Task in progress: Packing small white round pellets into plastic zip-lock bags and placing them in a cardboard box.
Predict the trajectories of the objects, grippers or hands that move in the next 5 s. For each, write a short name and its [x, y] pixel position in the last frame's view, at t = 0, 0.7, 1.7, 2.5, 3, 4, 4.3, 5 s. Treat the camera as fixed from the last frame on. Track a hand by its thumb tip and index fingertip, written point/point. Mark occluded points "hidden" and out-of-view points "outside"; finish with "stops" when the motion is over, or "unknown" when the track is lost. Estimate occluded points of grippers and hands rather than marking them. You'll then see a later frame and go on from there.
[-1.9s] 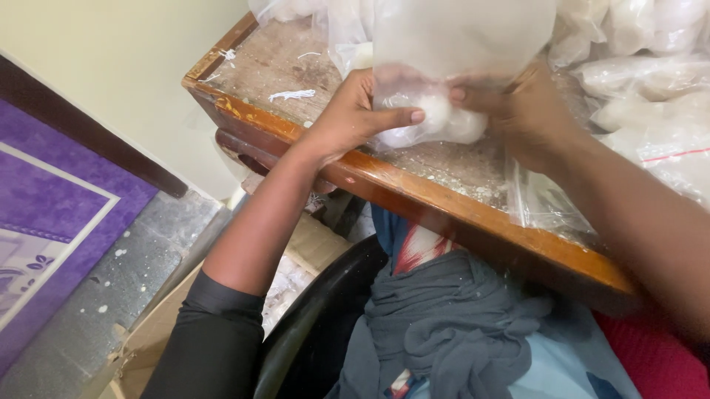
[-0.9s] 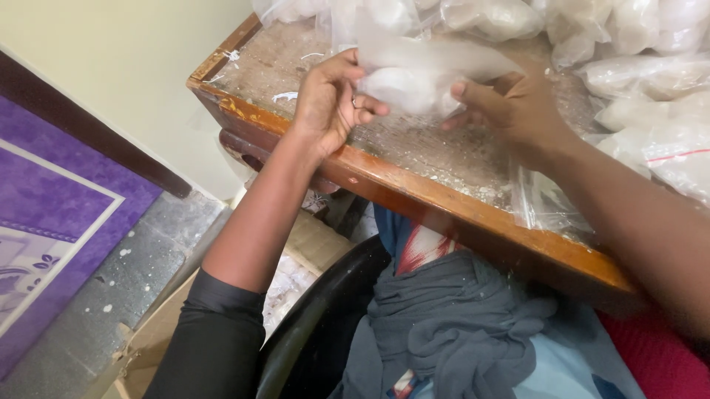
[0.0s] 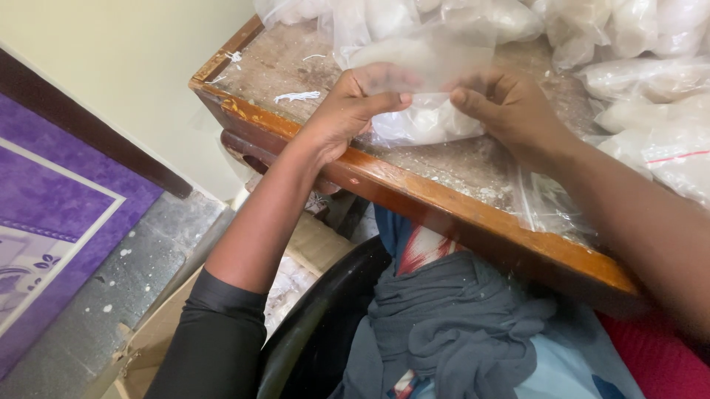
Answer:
zip-lock bag of white pellets: [427, 105] [421, 111] [425, 100] [422, 122] [416, 106] [200, 265] [275, 312] [321, 302]
left hand: [412, 100]/[420, 82] [413, 126]/[418, 101] [385, 77]/[400, 81] [409, 111]/[422, 93] [389, 68]/[391, 39] [230, 258]/[188, 238] [295, 317]/[277, 291] [325, 322]/[308, 302]
right hand: [457, 91]/[448, 106] [452, 96]/[455, 99] [451, 104]/[452, 85] [439, 102]/[435, 76] [435, 107]/[433, 95] [234, 253]/[228, 229] [323, 278]/[297, 263] [315, 252]/[287, 244]

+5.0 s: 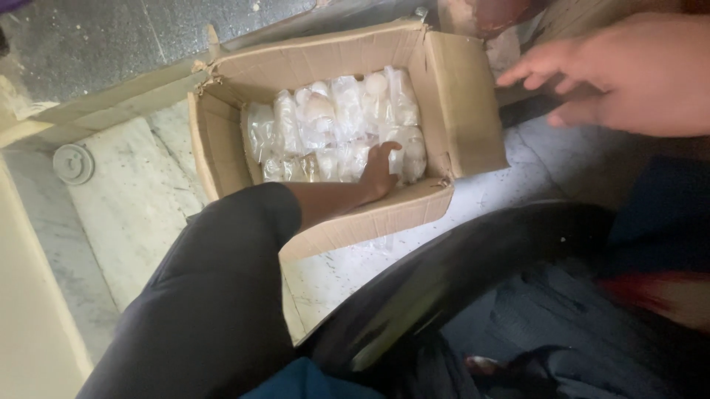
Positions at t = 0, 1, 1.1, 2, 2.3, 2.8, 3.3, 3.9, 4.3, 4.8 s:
zip-lock bag of white pellets: [408, 157] [425, 166] stops
left hand: [396, 177]/[398, 146] [442, 109]/[445, 62] [478, 94]/[500, 34] outside [709, 136]/outside outside outside [709, 35]/outside outside outside
right hand: [549, 125]/[509, 79] [531, 142]/[508, 64] [517, 152]/[479, 102] outside outside outside outside outside outside outside

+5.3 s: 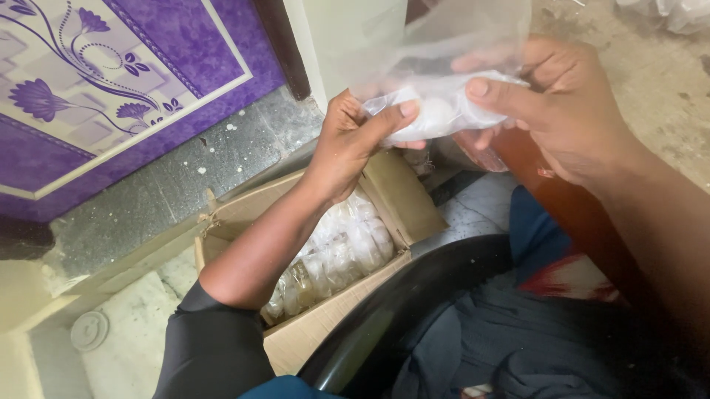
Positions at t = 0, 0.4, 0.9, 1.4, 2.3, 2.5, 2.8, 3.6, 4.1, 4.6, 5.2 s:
zip-lock bag of white pellets: [446, 102] [448, 114] [430, 112] [438, 88] [336, 179] [307, 159] [314, 170] [346, 228] [345, 228] [349, 231] hidden
open cardboard box: [311, 260] [311, 260] [311, 260] [311, 260] [321, 251] [310, 231] [299, 222] stops
left hand: [408, 110]/[419, 92] [409, 116]/[418, 85] [401, 113]/[413, 86] [417, 135]/[402, 67] [325, 195]/[319, 174] [304, 178]/[289, 160] [315, 184]/[306, 167] [338, 240]/[346, 233] [341, 251]/[345, 227] [335, 247]/[343, 217] [419, 174]/[413, 117]
right hand: [473, 91]/[462, 70] [478, 88]/[461, 91] [474, 122]/[458, 89] [494, 68]/[467, 66] [461, 153]/[439, 142] [463, 157]/[436, 143] [445, 156]/[421, 142] [355, 225]/[335, 213] [355, 218]/[333, 211] [337, 205]/[308, 186] [428, 215]/[408, 185]

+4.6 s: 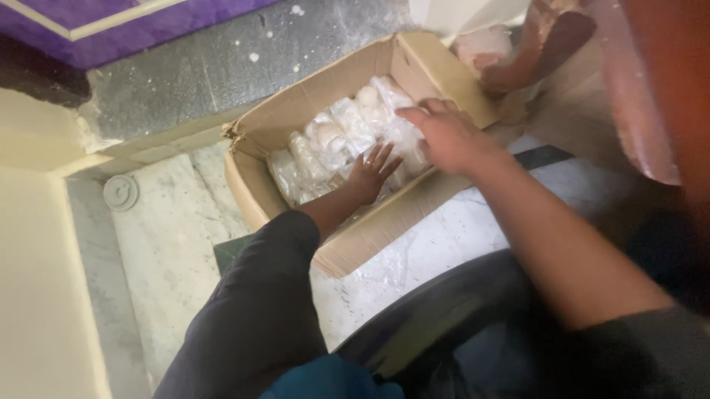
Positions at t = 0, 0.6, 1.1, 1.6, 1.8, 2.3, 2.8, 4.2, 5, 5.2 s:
left hand: [379, 184]/[399, 156] [584, 152]/[631, 73] outside outside outside outside outside outside outside outside
right hand: [423, 147]/[397, 112] [620, 219]/[625, 175] outside unknown

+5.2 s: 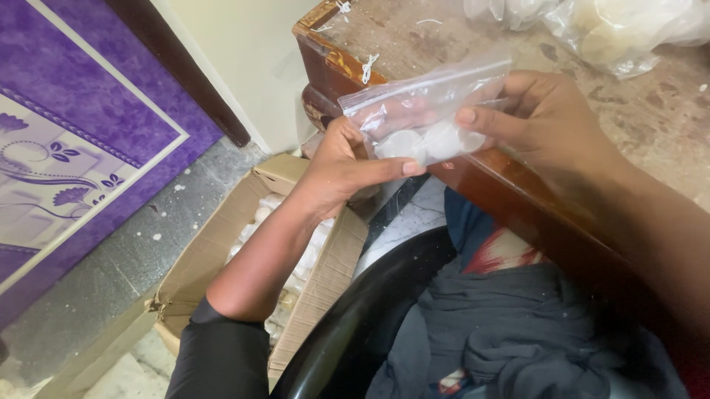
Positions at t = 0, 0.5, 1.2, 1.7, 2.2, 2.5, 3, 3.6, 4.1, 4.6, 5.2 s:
zip-lock bag of white pellets: [429, 125] [434, 138] [439, 139] [444, 137] [445, 136] [442, 133] [339, 146] [267, 268] [293, 290] [291, 289] hidden
left hand: [416, 167]/[425, 112] [406, 134]/[423, 111] [399, 127]/[425, 112] [445, 179]/[423, 108] [415, 145]/[426, 101] [407, 136]/[415, 96] [325, 154]/[319, 120] [276, 272]/[280, 256] [290, 281]/[292, 281] [284, 281]/[291, 278] [306, 195]/[326, 168]
right hand: [467, 120]/[459, 111] [472, 114]/[451, 103] [486, 109]/[460, 113] [482, 111]/[460, 119] [483, 130]/[464, 122] [440, 168]/[432, 102] [349, 162]/[335, 127] [310, 257]/[296, 241] [325, 249]/[313, 229] [322, 240]/[308, 223] [369, 193]/[355, 169]

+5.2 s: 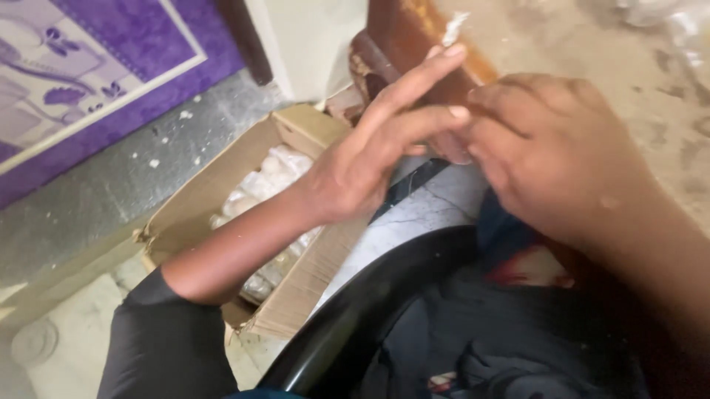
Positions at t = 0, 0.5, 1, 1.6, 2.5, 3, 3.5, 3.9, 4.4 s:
zip-lock bag of off-white pellets: hidden outside [687, 88] outside [592, 150] [613, 137] [626, 130] [578, 127] [383, 117]
left hand: [403, 141]/[453, 113] [660, 279]/[645, 275] [591, 175]/[616, 169] [567, 139]/[600, 68] [591, 77]/[590, 77] [576, 112]/[590, 98] [558, 101]/[579, 82] [492, 76]/[538, 76] [367, 145]/[369, 103]
right hand: [472, 155]/[463, 125] outside outside outside [635, 120]/[581, 128] [665, 105]/[615, 106] [586, 206]/[614, 106] [577, 162]/[591, 109] [422, 103]/[404, 101]

